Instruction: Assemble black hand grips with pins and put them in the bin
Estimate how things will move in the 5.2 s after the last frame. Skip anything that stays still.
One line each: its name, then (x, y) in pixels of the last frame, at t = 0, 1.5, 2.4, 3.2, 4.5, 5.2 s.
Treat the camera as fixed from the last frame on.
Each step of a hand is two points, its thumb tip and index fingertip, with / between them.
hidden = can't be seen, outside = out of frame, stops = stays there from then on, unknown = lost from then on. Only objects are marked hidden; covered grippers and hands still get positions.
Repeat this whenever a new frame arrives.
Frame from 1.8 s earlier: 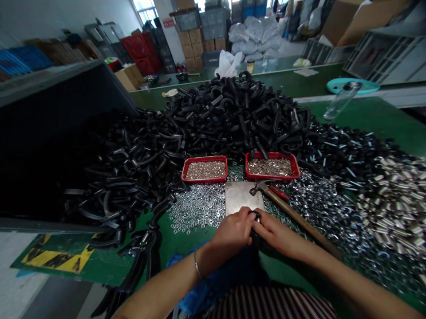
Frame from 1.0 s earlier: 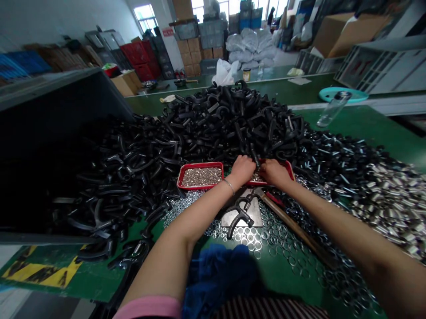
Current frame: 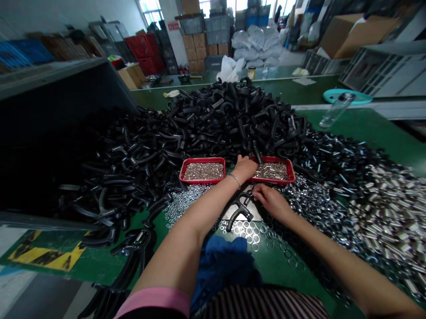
black hand grip: (240, 210) (239, 208) (237, 208) (243, 206) (241, 201) (242, 205)
wooden-handled claw hammer: (290, 223) (290, 213) (302, 240) (292, 248) stops
red-handled screwdriver: (273, 195) (273, 195) (273, 195) (265, 186) (267, 201) (250, 191)
left hand: (251, 168)/(253, 170) (240, 201)/(237, 203) (240, 204)/(234, 187) (240, 212)/(237, 199) (239, 207)/(235, 195) (239, 207)/(235, 195)
right hand: (254, 193)/(254, 196) (279, 211)/(270, 196) (289, 221)/(283, 215) (261, 187)/(262, 187) (248, 201)/(248, 200) (243, 193)/(246, 192)

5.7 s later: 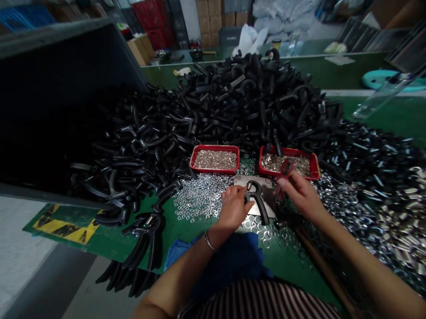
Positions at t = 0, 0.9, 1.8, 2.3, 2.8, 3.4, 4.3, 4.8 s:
wooden-handled claw hammer: (311, 251) (311, 251) (311, 251) (311, 251) (313, 247) (323, 241) (316, 242) (308, 210)
red-handled screwdriver: (284, 177) hidden hidden (292, 203) stops
left hand: (253, 203)/(249, 188) (207, 156)/(210, 157) (229, 190)/(230, 186) (240, 203)/(242, 200) unknown
right hand: (282, 185)/(277, 184) (223, 161)/(223, 162) (264, 193)/(264, 195) (253, 194)/(253, 196) (283, 204)/(278, 200) (312, 242)/(314, 236) (307, 231)/(301, 222) (302, 214)/(292, 213)

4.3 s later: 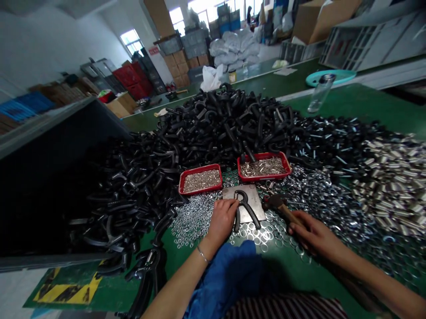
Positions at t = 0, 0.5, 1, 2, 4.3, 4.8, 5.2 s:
black hand grip: (244, 205) (239, 205) (239, 205) (243, 204) (129, 294) hidden hidden
wooden-handled claw hammer: (303, 230) (281, 203) (270, 210) (283, 223) (284, 229) (286, 233) (286, 233)
left hand: (236, 209)/(242, 201) (205, 182)/(208, 180) (198, 175)/(200, 175) (233, 189)/(234, 190) (135, 282)/(130, 278) (236, 212)/(239, 212) (221, 215)/(224, 213)
right hand: (290, 222)/(287, 215) (274, 208)/(271, 209) (260, 206)/(265, 212) (271, 211)/(269, 218) (276, 243)/(264, 231) (305, 215)/(297, 213) (261, 188)/(259, 186)

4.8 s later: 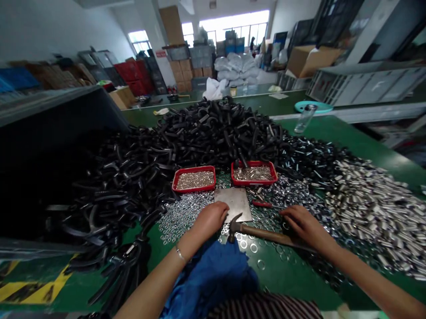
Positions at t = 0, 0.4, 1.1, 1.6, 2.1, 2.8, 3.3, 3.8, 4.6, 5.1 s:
small metal spring assembly: hidden hidden (257, 186) (258, 182) (255, 180) (246, 193) (245, 195) (250, 194) (245, 213) (242, 209)
left hand: (226, 211)/(228, 212) (212, 213)/(214, 212) (195, 213)/(194, 214) (247, 189)/(243, 189) (240, 189)/(240, 189) (247, 193)/(247, 194) (245, 195)/(246, 192) (247, 199)/(250, 196) unknown
right hand: (285, 217)/(279, 216) (249, 192)/(248, 191) (259, 186)/(260, 187) (258, 178)/(263, 185) (254, 175)/(257, 182) (251, 191)/(249, 192) (247, 192)/(246, 194) (251, 194)/(252, 192) (248, 217)/(243, 211) (241, 214)/(242, 209)

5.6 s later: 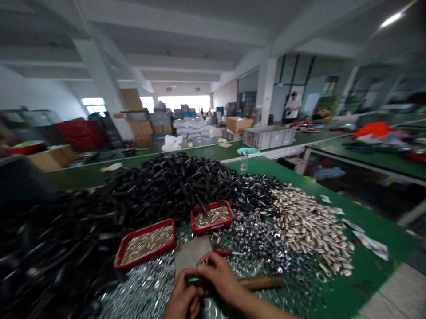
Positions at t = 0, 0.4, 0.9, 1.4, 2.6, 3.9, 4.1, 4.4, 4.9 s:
black grip handle with spring slot: (193, 282) (190, 291) (175, 269) (186, 260) (186, 268) (186, 257) (184, 266) (183, 266) (185, 270)
small metal spring assembly: (203, 264) (197, 273) (174, 254) (180, 252) (173, 250) (183, 246) (178, 251) (177, 253) (178, 256)
left hand: (203, 284)/(200, 274) (192, 274)/(195, 282) (182, 249)/(184, 253) (182, 248)/(186, 250) (180, 243)/(184, 248) (186, 246)/(187, 250) (182, 249)/(185, 252) (180, 251)/(184, 253) (181, 255)/(184, 256)
right hand: (200, 266)/(201, 265) (212, 266)/(210, 267) (204, 237)/(204, 241) (191, 252)/(190, 257) (251, 213)/(251, 209) (190, 246)/(194, 269) (188, 257)/(195, 274) (187, 261)/(193, 274) (190, 265)/(193, 281)

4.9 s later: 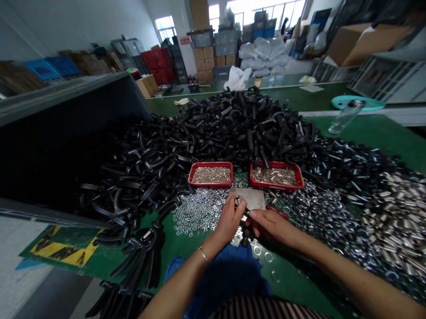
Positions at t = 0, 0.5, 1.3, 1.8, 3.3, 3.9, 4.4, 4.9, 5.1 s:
wooden-handled claw hammer: (283, 247) (303, 246) (315, 249) (312, 247) (288, 219) (313, 229) stops
black grip handle with spring slot: (243, 215) (244, 213) (243, 208) (243, 208) (245, 207) (256, 212) (264, 222) (264, 222) (264, 226)
curved black grip handle: hidden hidden hidden hidden hidden hidden (254, 148) (248, 194) (244, 214)
small metal spring assembly: (238, 201) (256, 202) (257, 206) (257, 206) hidden hidden hidden hidden hidden
left hand: (243, 203)/(245, 205) (260, 207)/(255, 206) (263, 174)/(265, 175) (258, 184)/(260, 185) (250, 220)/(248, 190) (262, 219)/(253, 196) (254, 151)/(260, 152) (257, 188)/(255, 185) (251, 198)/(250, 203)
right hand: (252, 215)/(250, 227) (286, 241)/(281, 238) (304, 242)/(304, 242) (303, 240)/(296, 236) (279, 216)/(273, 213) (264, 200)/(256, 206) (267, 199)/(264, 204) stops

